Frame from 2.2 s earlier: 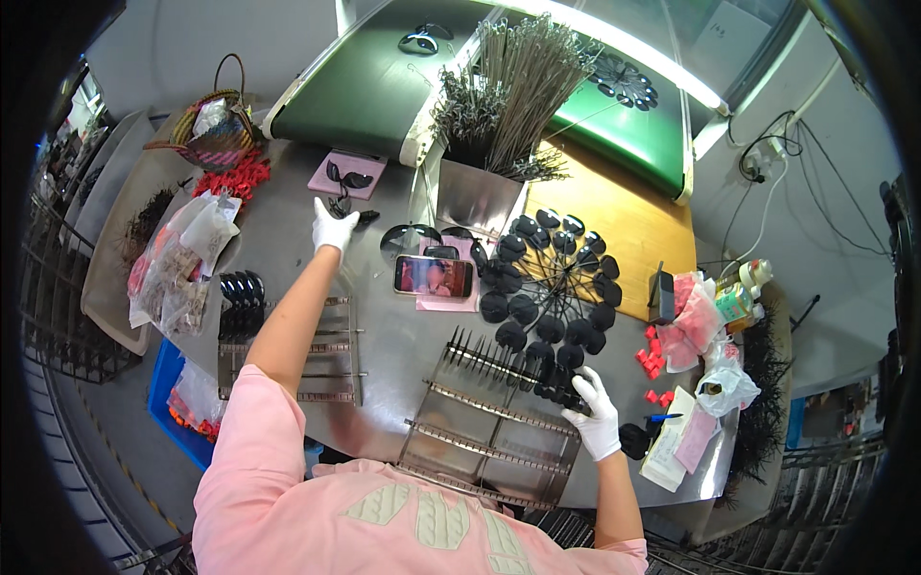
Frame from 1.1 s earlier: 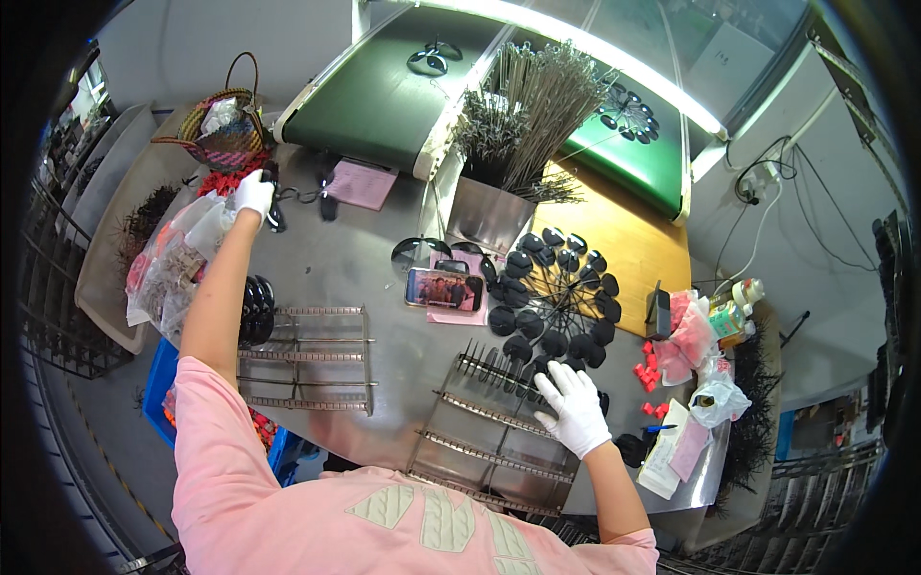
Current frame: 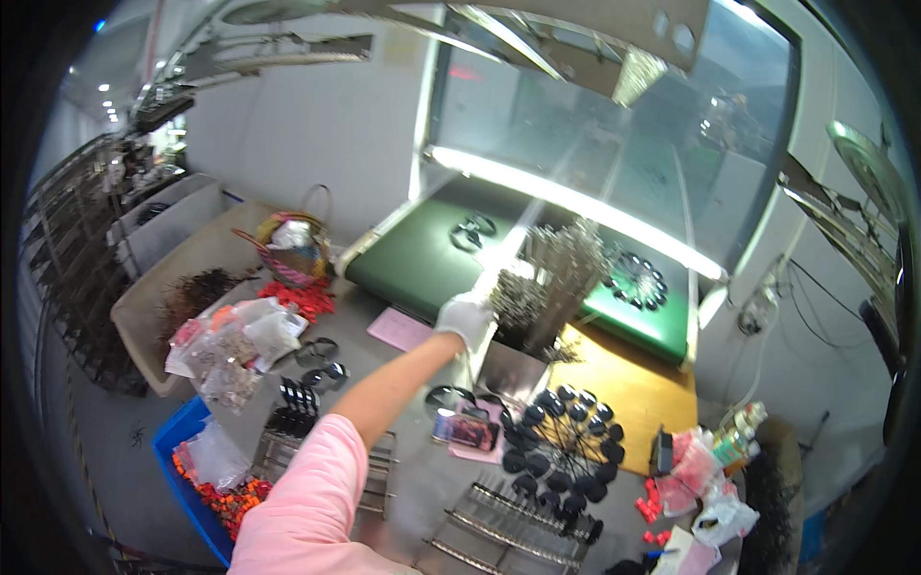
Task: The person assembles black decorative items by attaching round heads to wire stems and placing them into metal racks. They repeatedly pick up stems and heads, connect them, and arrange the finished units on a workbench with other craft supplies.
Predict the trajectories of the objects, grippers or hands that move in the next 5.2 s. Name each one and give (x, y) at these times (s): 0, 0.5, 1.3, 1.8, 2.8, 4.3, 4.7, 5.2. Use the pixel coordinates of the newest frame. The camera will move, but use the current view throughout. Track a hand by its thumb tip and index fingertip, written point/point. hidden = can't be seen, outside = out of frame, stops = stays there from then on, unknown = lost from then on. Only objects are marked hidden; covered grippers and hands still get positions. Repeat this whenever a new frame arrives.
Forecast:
large slotted metal rack: (507, 543) (507, 543) (528, 568) (529, 563) (527, 560) (508, 537) stops
spoked wheel of black lenses: (568, 443) (568, 443) (568, 443) (568, 443) (568, 443) (568, 443) (568, 442) (629, 399)
thin hooked metal rod: hidden (413, 315) (442, 427) (454, 462) (458, 484) hidden hidden hidden
left hand: (491, 314)/(486, 312) (399, 293)/(401, 285) (446, 418)/(446, 422) (446, 428)/(447, 432) (433, 453)/(437, 453) (465, 498)/(469, 484) (479, 566)/(486, 558) outside/(470, 572)
right hand: outside outside outside outside outside (582, 467)/(587, 466) (572, 464)/(595, 445) (632, 419)/(639, 407)

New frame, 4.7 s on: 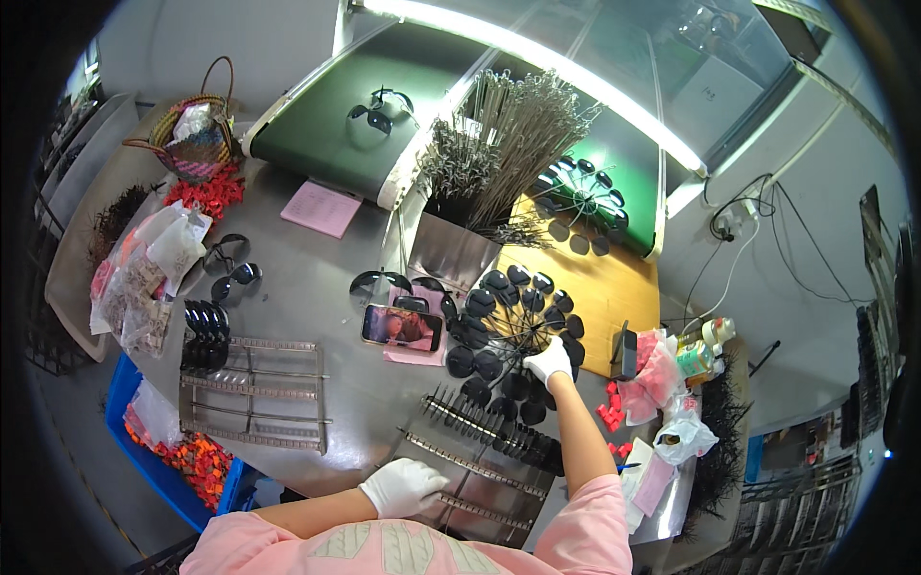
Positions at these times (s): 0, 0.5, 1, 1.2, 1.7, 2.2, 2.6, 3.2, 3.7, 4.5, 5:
spoked wheel of black lenses: (521, 332) (592, 289) (580, 223) (576, 225) (605, 312) (512, 422) (503, 476) (574, 427) (593, 462) (607, 480) (582, 463)
spoked wheel of black lenses: (578, 201) (578, 201) (578, 201) (572, 205) (623, 292) (575, 496) (571, 526) (618, 529) (630, 547) outside (598, 533)
left hand: (436, 493)/(442, 484) (438, 506)/(428, 500) (442, 514)/(427, 506) (442, 510)/(428, 505) (442, 497)/(438, 490) (541, 516)/(568, 477) (534, 515)/(572, 451) (544, 438)/(599, 412) (547, 511)/(575, 488) (568, 487)/(609, 504) (552, 487)/(604, 474)
right hand: (526, 360)/(551, 336) (595, 313)/(604, 300) (589, 246)/(593, 241) (585, 243)/(598, 237) (627, 351)/(637, 338) (522, 496)/(548, 483) (509, 502)/(528, 475) (548, 479)/(536, 470) (475, 494)/(469, 470) (454, 495)/(439, 464) (465, 475)/(490, 443)

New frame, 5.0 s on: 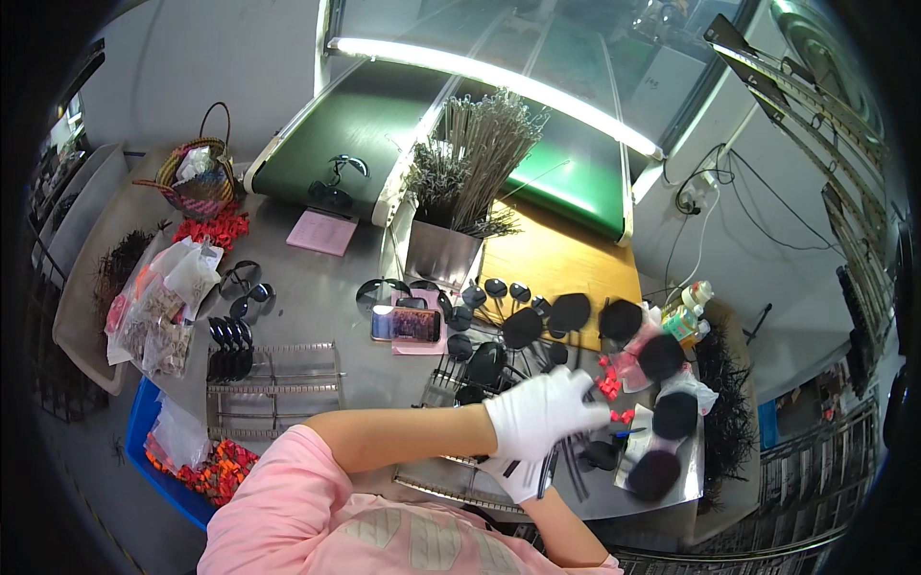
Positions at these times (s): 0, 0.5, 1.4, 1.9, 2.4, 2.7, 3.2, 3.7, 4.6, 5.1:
spoked wheel of black lenses: (576, 402) (561, 369) (559, 375) (556, 382) (587, 408) (619, 408) (613, 417) (578, 415) (562, 392) (558, 409)
spoked wheel of black lenses: (580, 407) (565, 374) (563, 379) (566, 388) (590, 413) (622, 412) (617, 422) (582, 418) (566, 397) (562, 414)
stack of black oval lenses: hidden hidden hidden hidden hidden (566, 469) (547, 490) (553, 488) (546, 479) (515, 468)
left hand: (554, 432)/(598, 412) (558, 408)/(578, 349) (568, 418)/(572, 364) (572, 421)/(569, 378) (585, 395)/(589, 393) (566, 432)/(600, 414) (584, 417)/(663, 408) (575, 423)/(612, 419) (560, 414)/(595, 358) (555, 441)/(589, 376)
right hand: (478, 446)/(496, 411) (509, 425)/(525, 394) (516, 418)/(523, 397) (531, 418)/(538, 407) (571, 401)/(558, 394) (574, 462)/(542, 450) (562, 482)/(515, 484) (545, 489)/(562, 463) (517, 486)/(540, 454) (498, 472)/(523, 442)

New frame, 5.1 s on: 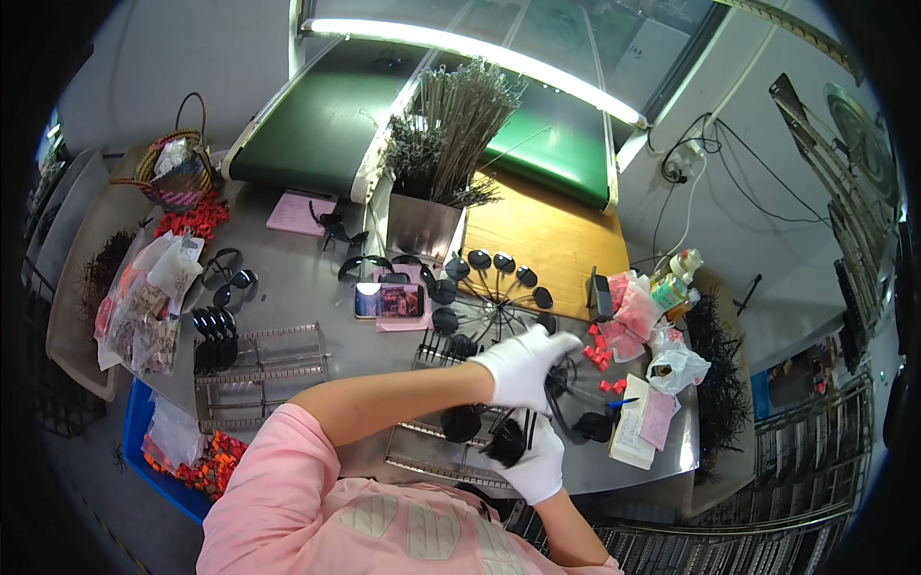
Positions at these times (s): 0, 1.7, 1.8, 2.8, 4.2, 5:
stack of black oval lenses: (507, 443) (451, 444) (440, 443) (410, 438) (510, 406) (499, 378)
left hand: (545, 414)/(578, 345) (451, 481)/(469, 471) (440, 481)/(457, 468) (414, 451)/(427, 452) (452, 445)/(478, 409) (407, 147)/(392, 132)
right hand: (490, 448)/(513, 416) (443, 470)/(443, 424) (438, 473)/(441, 421) (413, 405)/(416, 382) (509, 429)/(528, 399) (531, 446)/(539, 413)

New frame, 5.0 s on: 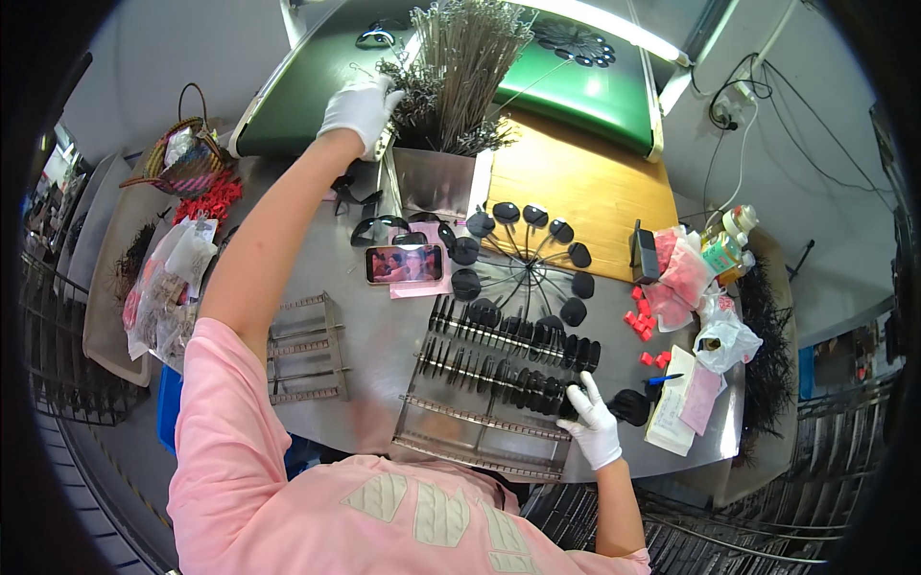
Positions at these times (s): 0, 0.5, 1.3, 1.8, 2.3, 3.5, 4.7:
large slotted metal rack: (492, 394) (492, 394) (493, 387) (503, 402) (494, 402) (485, 373) (485, 373)
spoked wheel of black lenses: (524, 267) (524, 267) (524, 267) (524, 267) (524, 267) (524, 267) (561, 338)
thin hooked metal rod: (397, 98) (380, 84) (369, 308) (404, 304) (420, 341) hidden hidden
left hand: (403, 95)/(386, 82) (366, 52)/(363, 52) (343, 281)/(346, 283) (369, 258)/(374, 263) (409, 328)/(411, 329) (416, 377)/(409, 351) (362, 189)/(353, 195)
right hand: (560, 425)/(569, 390) (538, 428)/(535, 391) (500, 467)/(522, 462) (509, 493)/(524, 483) (503, 485)/(524, 478) (549, 442)/(562, 403) (598, 380)/(601, 374)

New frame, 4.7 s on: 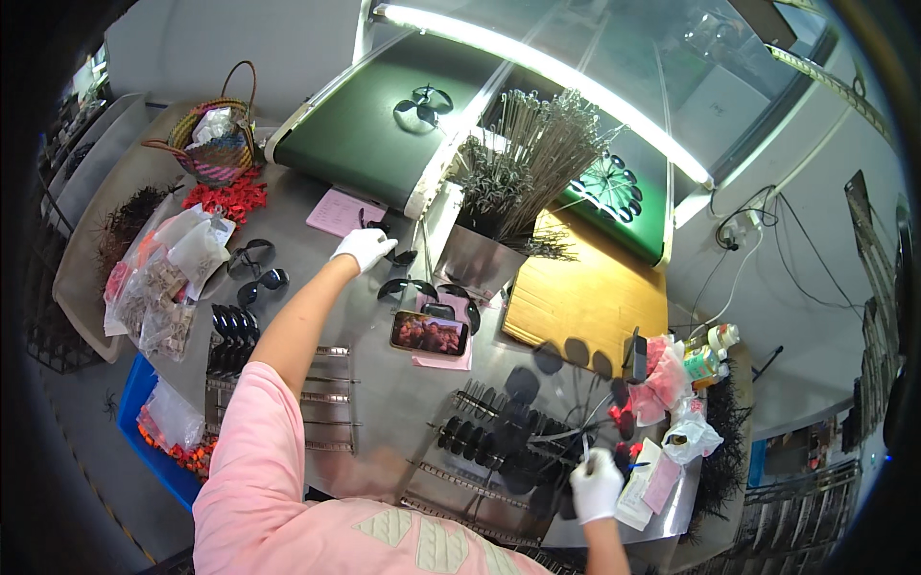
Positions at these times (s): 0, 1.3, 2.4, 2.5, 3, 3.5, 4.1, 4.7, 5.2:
small clip holder with curved black lenses: (256, 270) (256, 270) (256, 270) (256, 270) (256, 270) (244, 238) (184, 312) (198, 341) (241, 377)
small clip holder with curved black lenses: (383, 240) (190, 360) (229, 397) (173, 361) hidden hidden hidden hidden hidden
spoked wheel of black lenses: (564, 427) (534, 449) stops
curved black shield lens: hidden (266, 437) (252, 339) stops
curved black shield lens: hidden hidden (220, 411) (228, 359) (266, 344) (259, 339) stops
curved black shield lens: hidden hidden hidden hidden hidden hidden (301, 363) (297, 353) (270, 334)
left hand: (397, 243)/(383, 243) (208, 390)/(218, 401) (232, 393)/(238, 408) (180, 369)/(191, 383) (229, 277)/(224, 257) (238, 235)/(242, 233) (204, 331)/(211, 343) (207, 356)/(216, 374) (245, 376)/(254, 382)
right hand: (585, 463)/(588, 459) (274, 404)/(251, 379) (281, 410)/(244, 385) (283, 372)/(266, 344) (290, 351)/(289, 340) (281, 328)/(305, 333) (297, 339)/(293, 323) (292, 353)/(304, 358) (267, 380)/(259, 360)

